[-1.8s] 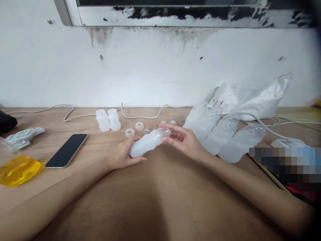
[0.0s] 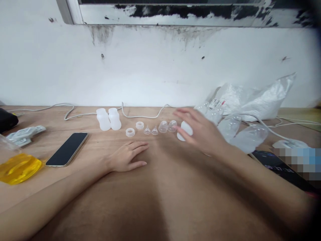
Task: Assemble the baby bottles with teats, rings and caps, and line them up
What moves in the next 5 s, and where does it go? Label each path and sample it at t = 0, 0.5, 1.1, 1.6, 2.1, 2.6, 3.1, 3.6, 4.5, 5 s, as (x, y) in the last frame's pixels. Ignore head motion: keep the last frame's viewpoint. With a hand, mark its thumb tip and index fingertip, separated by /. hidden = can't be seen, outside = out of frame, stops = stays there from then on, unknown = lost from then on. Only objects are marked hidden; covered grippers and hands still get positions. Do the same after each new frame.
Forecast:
translucent screw ring: (140, 125) (140, 125) (140, 125) (140, 125) (140, 125) (140, 125) (141, 125) (141, 129) (148, 147) (150, 147)
clear silicone teat: (154, 131) (154, 131) (154, 131) (154, 131) (154, 131) (154, 131) (155, 131) (155, 138) (151, 145) (150, 146)
right hand: (176, 128)/(171, 114) (157, 170)/(151, 150) unknown

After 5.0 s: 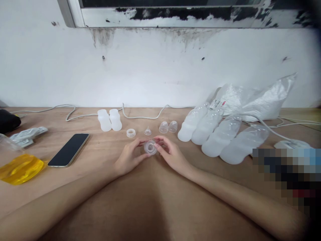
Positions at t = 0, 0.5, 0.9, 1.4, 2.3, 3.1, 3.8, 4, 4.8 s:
left hand: (151, 155)/(150, 142) (151, 153)/(151, 143) (148, 147)/(147, 147) (149, 145)/(148, 146) (149, 149)/(146, 146) (147, 147)/(146, 146) (146, 145)/(146, 145) (146, 148)/(148, 143) (121, 119)/(116, 112)
right hand: (155, 145)/(153, 140) (153, 144)/(152, 145) (152, 147)/(153, 147) (151, 145)/(153, 147) (152, 148)/(154, 144) (152, 147)/(155, 145) (151, 145)/(155, 143) (151, 144)/(155, 141) (151, 145)/(151, 138)

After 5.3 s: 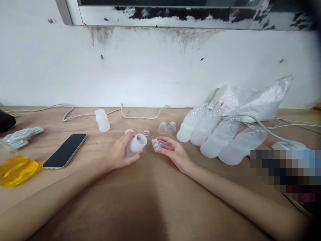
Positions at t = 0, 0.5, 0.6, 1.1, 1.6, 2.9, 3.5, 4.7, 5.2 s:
frosted baby bottle body: (136, 145) (137, 143) (138, 143) (141, 148) stops
left hand: (141, 150)/(140, 138) (137, 152)/(139, 133) (138, 152)/(139, 133) (140, 155)/(140, 143) (140, 156)/(141, 143) (141, 157)/(144, 145) (141, 157)/(143, 145) stops
right hand: (156, 149)/(156, 139) (159, 146)/(159, 137) (159, 147)/(159, 137) (157, 150)/(157, 138) (157, 152)/(155, 140) (155, 149)/(156, 147) (155, 150)/(158, 152) (161, 144)/(160, 150) (154, 154)/(154, 141)

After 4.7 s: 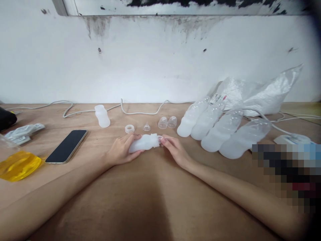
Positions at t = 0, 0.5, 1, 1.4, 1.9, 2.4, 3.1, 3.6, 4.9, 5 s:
translucent screw ring: (155, 140) (154, 141) (157, 138) (158, 138) (160, 136) (161, 139) (162, 139) (159, 140) (154, 134) (155, 135)
clear silicone teat: (161, 140) (161, 141) (164, 139) (165, 138) (166, 136) (168, 139) (168, 140) (165, 140) (160, 131) (160, 132)
frosted baby bottle body: (141, 143) (141, 144) (141, 140) (142, 140) (142, 137) (143, 140) (144, 141) (144, 143) (141, 141) (141, 142)
left hand: (141, 151)/(141, 138) (141, 152)/(141, 139) (141, 149)/(141, 130) (140, 147)/(140, 134) (137, 141)/(135, 126) (139, 146)/(138, 134) (141, 151)/(138, 133) (143, 150)/(141, 137) stops
right hand: (160, 138)/(160, 145) (154, 148)/(154, 136) (156, 145)/(158, 135) (157, 143)/(159, 135) (158, 142)/(160, 131) (159, 143)/(159, 135) (160, 144)/(159, 136) (157, 143)/(159, 139) (160, 125)/(161, 116) (158, 125)/(159, 116)

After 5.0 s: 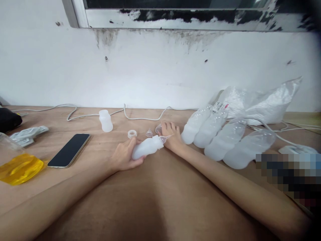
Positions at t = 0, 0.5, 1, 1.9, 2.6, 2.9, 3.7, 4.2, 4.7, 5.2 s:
translucent screw ring: (158, 142) (158, 142) (154, 137) (150, 141) (153, 144) (153, 145) (154, 146) (155, 149) (157, 151) (162, 144)
clear silicone teat: (164, 139) (164, 139) (160, 133) (155, 139) (159, 143) (159, 144) (161, 146) (161, 148) (163, 151) (170, 142)
frosted baby bottle body: (144, 148) (145, 148) (141, 144) (134, 145) (137, 147) (137, 148) (137, 149) (138, 151) (139, 152) (144, 149)
clear dome bottle cap: hidden hidden (171, 130) (164, 141) (162, 143) (161, 144) (163, 146) (163, 148) (165, 151) (173, 142)
left hand: (144, 156)/(142, 143) (144, 156)/(142, 143) (142, 152)/(139, 141) (134, 150)/(134, 140) (136, 153)/(136, 142) (136, 154)/(137, 142) (137, 156)/(137, 144) (137, 156)/(138, 145) (138, 157)/(139, 146) (139, 161)/(140, 142)
right hand: (161, 132)/(162, 123) (160, 134)/(159, 121) (175, 132)/(168, 122) (167, 145)/(167, 136) (165, 148)/(164, 137) (164, 150)/(163, 138) (163, 152)/(162, 140) (163, 155)/(161, 143) (163, 158)/(159, 143) (171, 149)/(166, 134)

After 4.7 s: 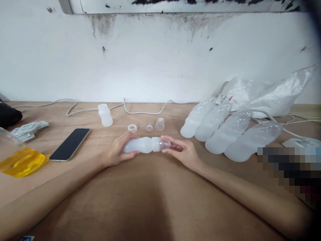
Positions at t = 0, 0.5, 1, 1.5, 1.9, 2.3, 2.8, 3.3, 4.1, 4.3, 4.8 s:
translucent screw ring: (156, 144) (161, 138) (208, 119) (210, 121) (215, 118) stops
clear silicone teat: (163, 144) (170, 135) (215, 115) (217, 115) (221, 111) stops
frosted baby bottle body: (139, 145) (143, 143) (198, 131) (201, 135) (204, 134) stops
clear dome bottle cap: (165, 144) (172, 135) (217, 114) (220, 114) (223, 110) stops
left hand: (138, 151)/(139, 139) (139, 154)/(139, 136) (139, 150)/(140, 141) (139, 151)/(140, 143) (139, 151)/(141, 143) (142, 174)/(150, 144) unknown
right hand: (163, 151)/(159, 137) (170, 142)/(165, 127) (208, 120)/(214, 115) (208, 120)/(217, 120) (208, 118)/(212, 107) (164, 155)/(160, 129) unknown

